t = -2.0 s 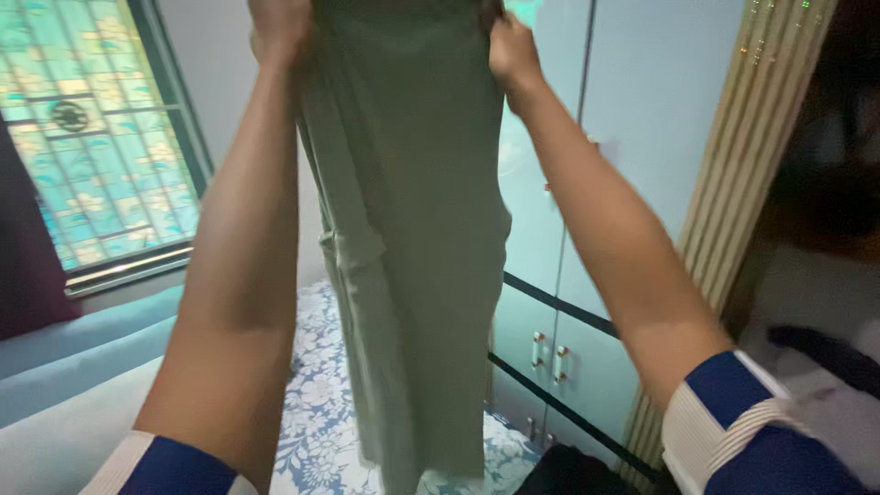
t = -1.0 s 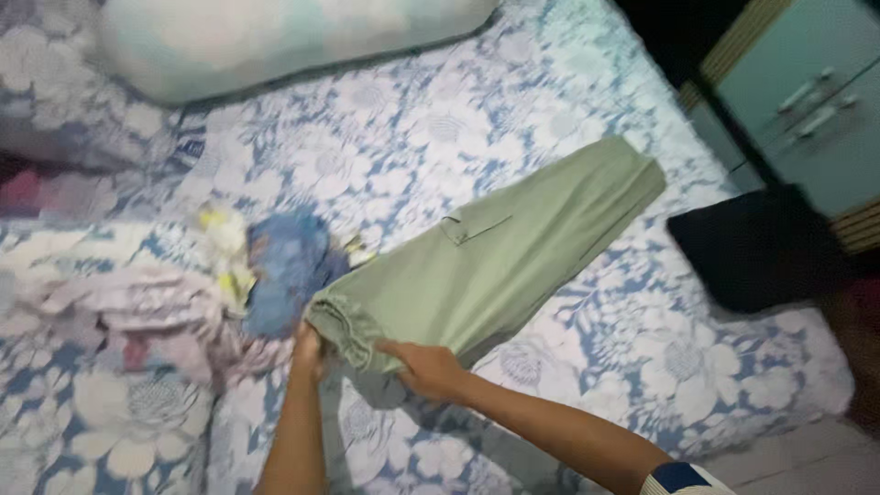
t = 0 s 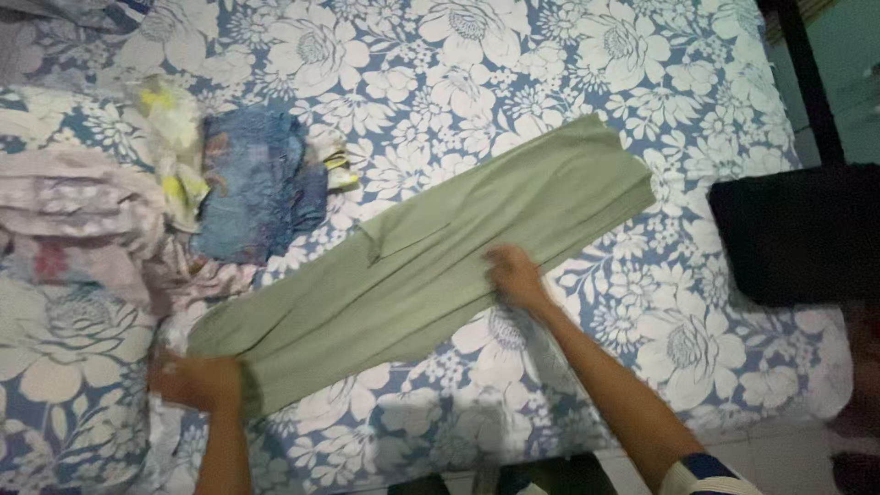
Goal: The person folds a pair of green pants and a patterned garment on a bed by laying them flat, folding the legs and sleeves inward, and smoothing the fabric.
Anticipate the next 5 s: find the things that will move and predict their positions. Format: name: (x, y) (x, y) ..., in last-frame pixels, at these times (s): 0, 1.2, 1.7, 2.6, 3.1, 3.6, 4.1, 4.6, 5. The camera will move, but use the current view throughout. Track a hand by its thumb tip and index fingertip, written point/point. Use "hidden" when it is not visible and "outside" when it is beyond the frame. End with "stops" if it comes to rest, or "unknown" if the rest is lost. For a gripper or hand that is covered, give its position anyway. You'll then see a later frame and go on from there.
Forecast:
green cargo pants: (419, 272) (349, 273) (354, 270) (456, 262) (474, 243) (473, 250) (471, 252) (454, 262) (454, 262)
left hand: (235, 346)/(207, 335) (565, 149)/(584, 132) (577, 129)/(571, 125) (577, 106)/(570, 112) (597, 75)/(596, 72) (590, 97)/(569, 91) (593, 78)/(590, 72) (556, 116)/(551, 115) (515, 167)/(501, 135)
right hand: (491, 269)/(487, 249) (610, 191)/(622, 184) (623, 193)/(614, 202) (648, 182)/(639, 190) (681, 148)/(682, 139) (658, 152)/(675, 170) (662, 159)/(670, 160) (593, 124)/(592, 115) (576, 125)/(584, 95)

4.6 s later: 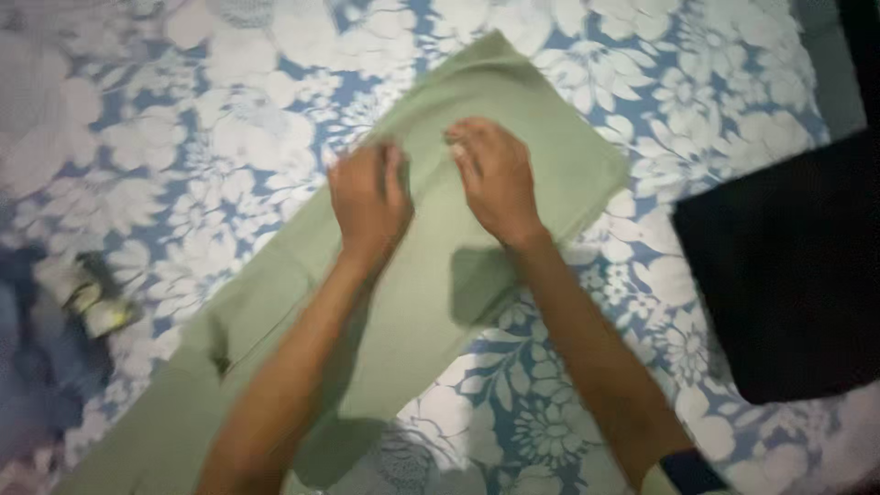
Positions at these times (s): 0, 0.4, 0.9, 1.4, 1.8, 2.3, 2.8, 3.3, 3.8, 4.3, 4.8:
green cargo pants: (392, 296) (392, 296) (392, 296) (370, 310) (364, 310) (342, 344) (308, 378) (208, 449) (208, 449) (212, 456) (352, 340)
left hand: (394, 158)/(390, 153) (364, 236)/(333, 192) (440, 399)/(439, 369) (357, 487)/(354, 459) (346, 491)/(336, 458) (211, 333)/(214, 340) (230, 346)/(225, 353) (149, 418)/(139, 418) (167, 463)/(103, 455) outside (254, 324)/(291, 289)
right hand: (459, 157)/(454, 141) (446, 150)/(446, 101) (506, 334)/(496, 318) (517, 310)/(501, 300) (457, 315)/(460, 297) (242, 330)/(234, 310) (245, 332)/(238, 309) (233, 334)/(230, 315) (226, 358)/(208, 317) outside/(145, 476) (304, 347)/(297, 286)

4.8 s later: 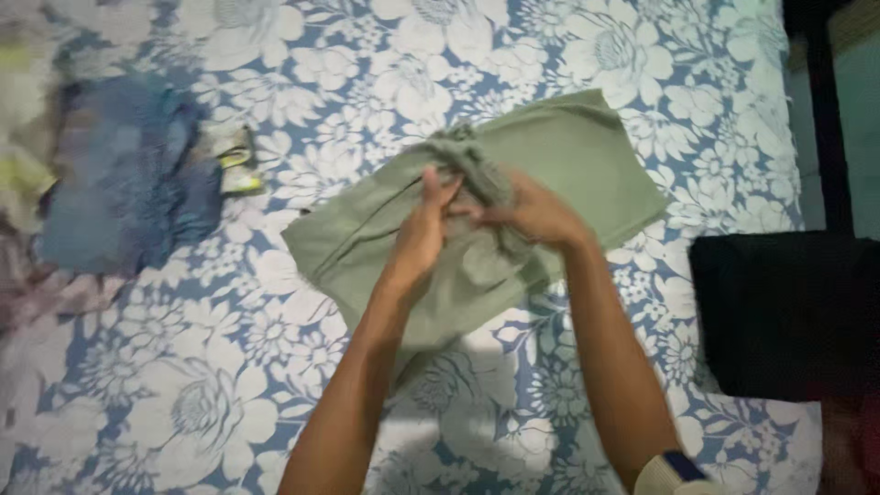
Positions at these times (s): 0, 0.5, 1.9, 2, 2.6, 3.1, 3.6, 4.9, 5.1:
green cargo pants: (467, 247) (503, 210) (510, 315) (511, 315) (518, 289) (519, 293) (524, 299) (528, 327) (532, 331)
left hand: (444, 183)/(454, 178) (464, 182)/(458, 149) (427, 378)/(386, 359) (459, 322)/(420, 301) (505, 171)/(500, 153) (481, 252)/(452, 235) (446, 257)/(426, 254) (374, 409)/(396, 390) (389, 431)/(400, 390)
right hand: (478, 215)/(476, 172) (620, 135)/(614, 118) (570, 422)/(602, 391) (598, 347)/(629, 332) (629, 196)/(637, 192) (590, 271)/(611, 271) (602, 305)/(622, 309) (579, 456)/(596, 438) (570, 461)/(595, 442)

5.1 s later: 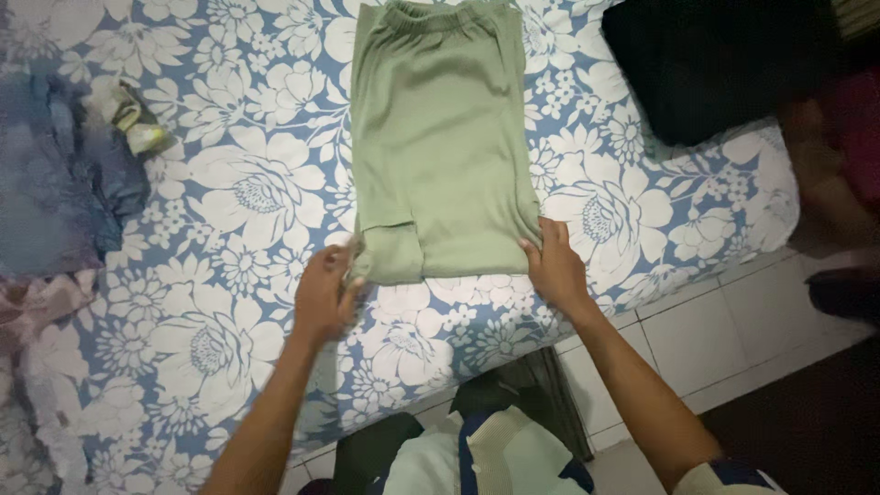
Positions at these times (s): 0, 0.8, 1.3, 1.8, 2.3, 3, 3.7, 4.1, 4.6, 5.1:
green cargo pants: (443, 148) (432, 144) (437, 147) (435, 139) (435, 110) (441, 93) (441, 106) (429, 6) outside (441, 15)
left hand: (361, 283)/(352, 247) (331, 268)/(326, 264) (318, 260)/(314, 257) (351, 181)/(309, 187) outside (390, 64)/(411, 32) (345, 188)/(368, 168) outside (354, 24)/outside (415, 89)/(410, 101)
right hand: (523, 242)/(540, 220) (532, 232)/(545, 227) (543, 207)/(557, 209) (520, 169)/(543, 177) outside (487, 60)/(485, 39) (506, 182)/(494, 175) outside (497, 17)/outside (511, 54)/(524, 61)

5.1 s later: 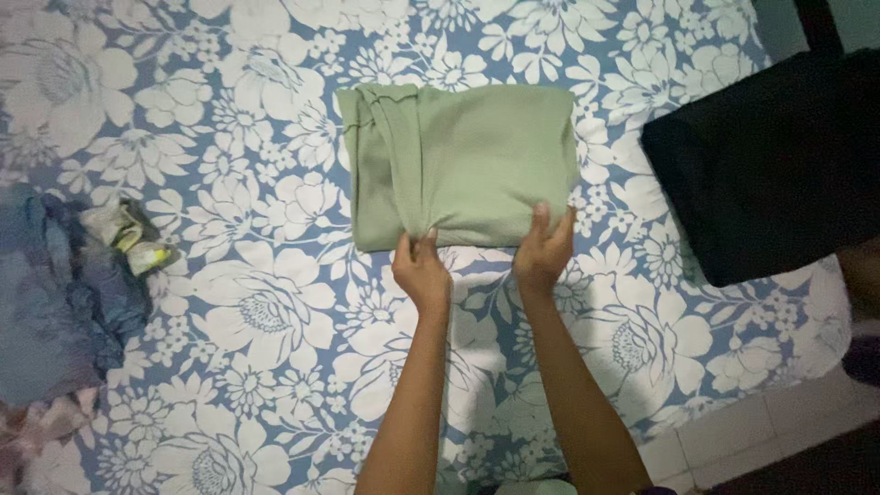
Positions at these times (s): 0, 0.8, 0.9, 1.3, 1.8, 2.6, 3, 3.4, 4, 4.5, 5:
green cargo pants: (461, 165) (463, 194) (460, 193) (452, 193) (454, 187) (450, 186) (449, 188) (439, 188) (436, 209) (434, 193) (435, 186)
left hand: (433, 233)/(427, 239) (344, 227)/(355, 233) (327, 224)/(339, 228) (328, 222)/(323, 207) (359, 113)/(357, 125) (332, 146)/(347, 165) (339, 211)/(335, 215) (367, 132)/(353, 136) (344, 307)/(358, 272) (334, 178)/(327, 179) (359, 144)/(358, 129)
right hand: (541, 205)/(556, 202) (559, 203)/(583, 193) (558, 203)/(583, 199) (540, 214)/(560, 202) (523, 119)/(552, 113) (552, 134)/(583, 133) (543, 178)/(553, 180) (515, 115)/(502, 119) (511, 312)/(499, 276) (521, 138)/(529, 130) (483, 131)/(484, 99)

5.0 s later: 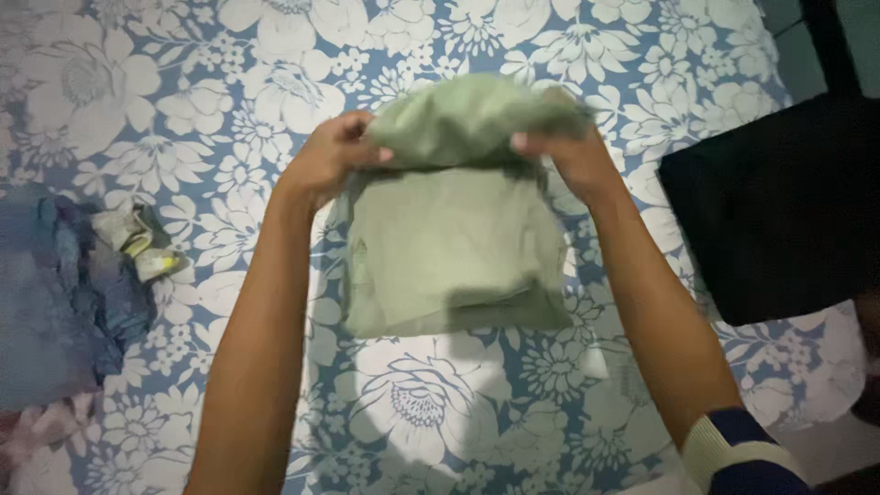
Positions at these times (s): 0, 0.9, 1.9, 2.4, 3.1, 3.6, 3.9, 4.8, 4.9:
green cargo pants: (458, 206) (451, 252) (460, 249) (451, 200) (443, 181) (445, 163) (448, 167) (449, 254) (446, 292)
left hand: (384, 158)/(383, 142) (415, 275)/(377, 276) (357, 146)/(385, 152) (411, 224)/(394, 207) (420, 155)/(395, 121) (411, 84)/(378, 28) (408, 75)/(369, 21) (386, 437)/(381, 402) outside/(388, 458)
right hand: (515, 156)/(517, 123) (497, 263)/(520, 251) (490, 174)/(474, 120) (458, 56)/(447, 18) (476, 112)/(484, 78) (466, 54)/(490, 12) (466, 52)/(483, 15) (497, 443)/(480, 412) (513, 489)/(482, 449)

